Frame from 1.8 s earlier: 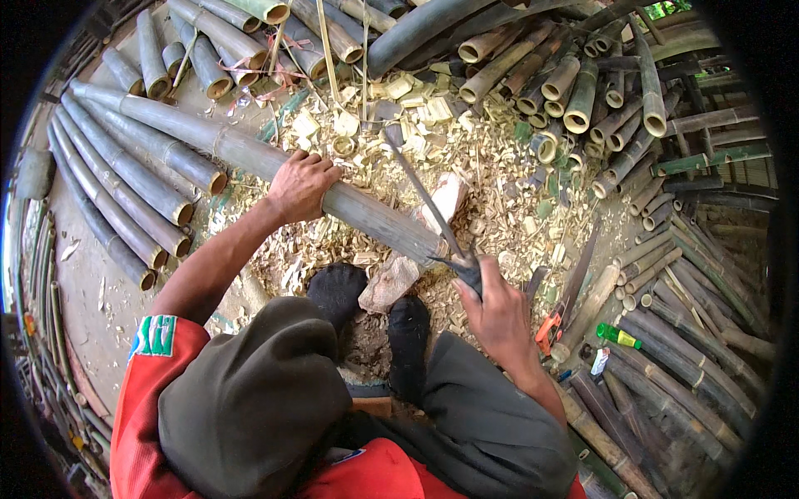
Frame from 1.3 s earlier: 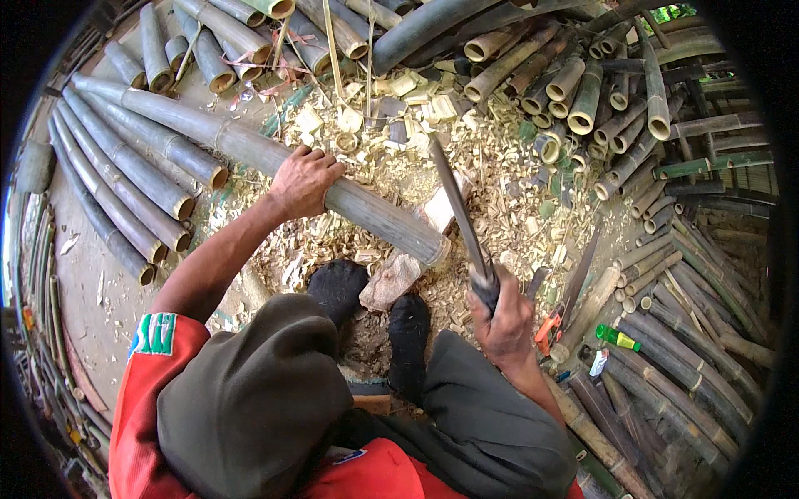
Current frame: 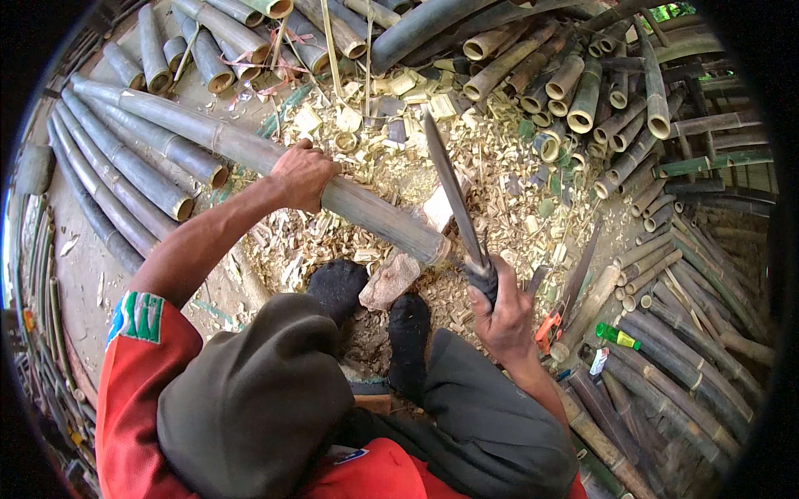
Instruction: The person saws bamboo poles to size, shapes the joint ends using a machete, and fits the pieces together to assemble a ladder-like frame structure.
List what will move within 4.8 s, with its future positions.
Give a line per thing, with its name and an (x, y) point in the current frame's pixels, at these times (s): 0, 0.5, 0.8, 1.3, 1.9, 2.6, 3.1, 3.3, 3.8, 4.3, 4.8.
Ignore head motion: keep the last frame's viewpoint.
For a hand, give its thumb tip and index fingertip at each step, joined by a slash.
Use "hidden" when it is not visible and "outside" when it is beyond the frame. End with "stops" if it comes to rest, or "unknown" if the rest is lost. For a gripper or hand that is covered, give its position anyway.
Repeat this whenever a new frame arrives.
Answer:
machete with dark handle: (458, 210) (448, 238) (437, 205) (451, 232) (447, 226) (453, 246) (441, 226) (437, 206) (454, 232) stops
left hand: (310, 197)/(323, 180) (312, 193)/(326, 176) (310, 193)/(323, 177) (315, 187)/(328, 173) (312, 188)/(324, 171) (308, 204)/(321, 183) (312, 196)/(323, 176) (311, 195)/(322, 176) (317, 192)/(327, 173) (322, 184)/(335, 164) (305, 196)/(326, 163)
right hand: (466, 280)/(484, 258) (460, 279)/(476, 266) (458, 277)/(474, 261) (465, 280)/(483, 262) (469, 278)/(485, 263) (466, 278)/(479, 269) (461, 278)/(479, 267) (455, 277)/(479, 261) (468, 277)/(483, 263) (465, 280)/(480, 272) (462, 283)/(475, 275)

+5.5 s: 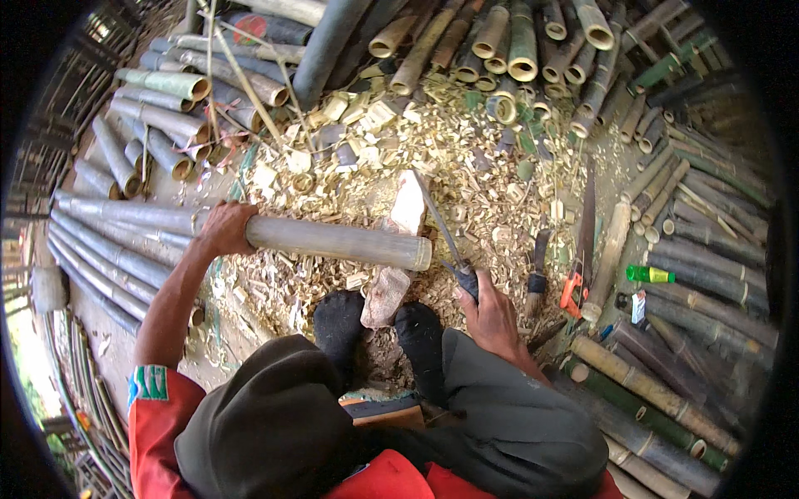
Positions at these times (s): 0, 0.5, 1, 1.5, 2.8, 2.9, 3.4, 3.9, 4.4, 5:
long grey bamboo pole: (247, 230) (233, 233) (286, 239) (318, 266) (327, 268) (330, 266) (330, 266) (320, 269) stops
machete with dark handle: (443, 230) (389, 224) (500, 187) (510, 182) (516, 246) (549, 242) (545, 237) (485, 255) (518, 246) (477, 238)
left hand: (248, 253)/(251, 225) (210, 249)/(215, 219) (274, 259)/(273, 228) (310, 282)/(300, 252) (315, 287)/(306, 260) (314, 289)/(305, 258) (314, 290)/(304, 251) (313, 295)/(304, 264) (317, 294)/(309, 263) (314, 296)/(306, 255)
right hand: (460, 288)/(473, 271) (415, 276)/(433, 242) (514, 237)/(525, 220) (517, 226)/(533, 213) (511, 267)/(522, 264) (532, 253)/(534, 261) (522, 258)/(523, 265) (494, 279)/(502, 281) (525, 269)/(528, 269) (504, 266)/(516, 259)

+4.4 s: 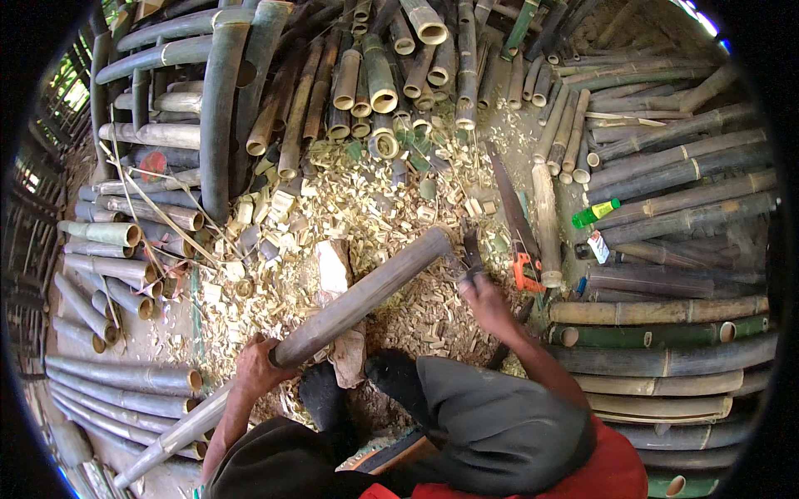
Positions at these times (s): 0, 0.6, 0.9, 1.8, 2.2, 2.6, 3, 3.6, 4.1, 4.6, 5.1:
long grey bamboo pole: (292, 349) (295, 347) (290, 349) (294, 347) (288, 350) (288, 347) (284, 349) (273, 360) (197, 409) (170, 396) (119, 391)
machete with dark handle: (456, 262) (416, 272) (414, 270) (460, 266) (473, 246) (470, 261) (495, 254) hidden hidden hidden hidden
left hand: (296, 375)/(279, 350) (294, 378)/(275, 345) (291, 375)/(272, 347) (292, 373)/(274, 341) (296, 371)/(277, 343) (292, 373)/(281, 345) (288, 374)/(281, 348) (292, 383)/(281, 356) (322, 391)/(323, 372) (237, 379)/(234, 371) (201, 352)/(179, 330)
right hand: (469, 279)/(475, 278) (450, 286)/(462, 274) (453, 292)/(462, 284) (453, 287)/(463, 284) (473, 269)/(481, 275) (470, 279)/(478, 281) (489, 264)/(494, 275) (484, 282)/(488, 232) (494, 311)/(488, 272) (438, 352)/(427, 314) (392, 352)/(384, 324)

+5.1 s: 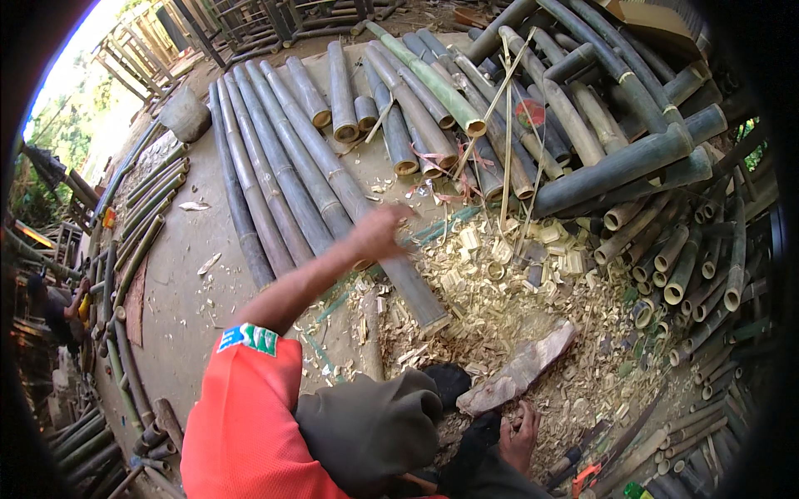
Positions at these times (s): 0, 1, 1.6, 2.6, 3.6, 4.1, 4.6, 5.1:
long grey bamboo pole: (343, 193) (342, 156) (369, 181) (369, 181) hidden hidden hidden hidden
pale wooden chopping block: (519, 369) (517, 363) (514, 357) (663, 398) (677, 392) stops
left hand: (405, 253)/(411, 218) (358, 238)/(367, 220) (445, 383)/(452, 369) (450, 378)/(455, 367) (504, 307)/(510, 303) (583, 378)/(584, 378) (627, 388)/(624, 393) (626, 394)/(624, 400)
right hand: (503, 421)/(522, 402) (465, 400)/(512, 376) (462, 380)/(524, 367) (641, 423)/(647, 427) (482, 479)/(486, 472) outside unknown

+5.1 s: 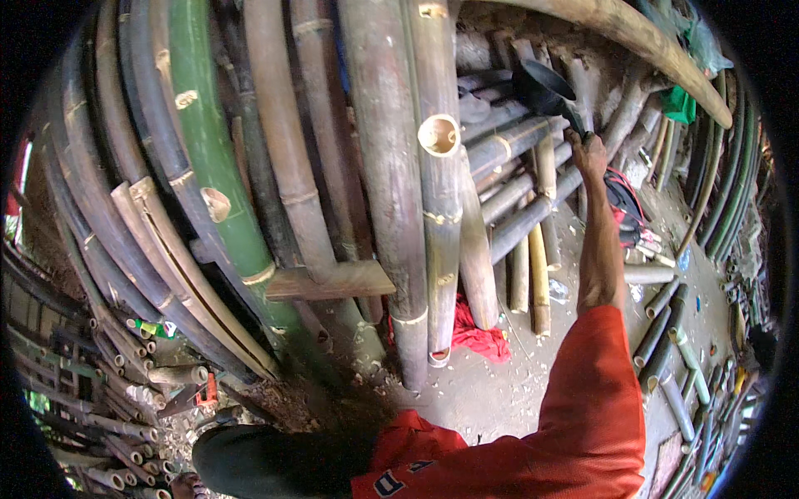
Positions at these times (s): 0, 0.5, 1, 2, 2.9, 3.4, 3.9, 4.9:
black long-handled ladle: (548, 91) (608, 226) (605, 239) (581, 245) stops
dark grey cloth: (473, 110) (473, 110) (473, 110) (463, 103) hidden outside outside outside
left hand: (192, 481)/(192, 468) (199, 486)/(198, 477) (199, 482)/(199, 475) (202, 465)/(203, 465) (212, 457)/(210, 450) (206, 463)/(205, 456) stops
right hand: (570, 132)/(587, 141) (608, 262)/(616, 271) (579, 272)/(582, 272) (473, 109)/(473, 89) unknown

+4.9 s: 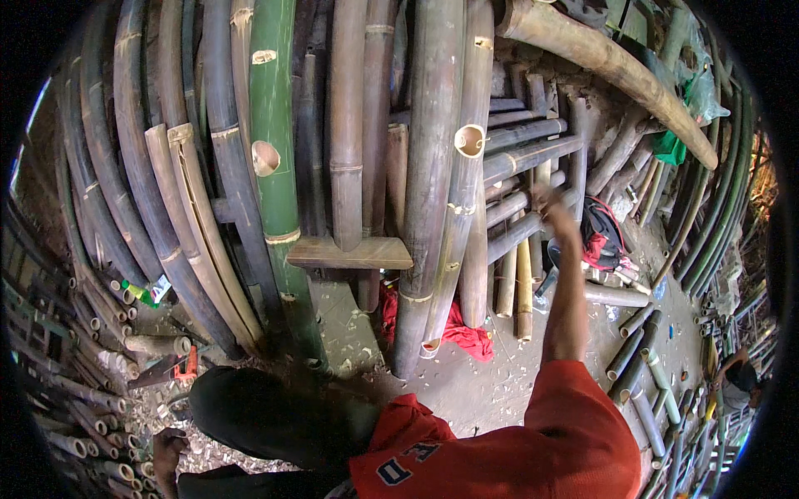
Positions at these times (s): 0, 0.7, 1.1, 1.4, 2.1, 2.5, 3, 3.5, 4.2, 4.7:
ladder-like bamboo frame: (531, 193) (531, 193) (531, 193) (545, 188) (530, 197) (563, 248) (575, 255) (560, 268) (579, 309) (634, 301)
left hand: (176, 447)/(177, 439) (178, 452)/(179, 446) (171, 449)/(173, 443) (175, 454)/(176, 449) (173, 468)/(173, 463) (170, 459)/(172, 452) (175, 453)/(175, 444) (174, 444)/(176, 437) (158, 421)/(159, 414) (102, 413)/(91, 391)
right hand: (538, 185)/(539, 176) (594, 321)/(604, 323) (548, 216)/(544, 220) (505, 139)/(500, 147) (530, 158)/(525, 159) (589, 201)/(574, 199) (605, 218)/(599, 216) (595, 216)/(587, 218) (605, 275)/(594, 265) (730, 251)/(721, 227)

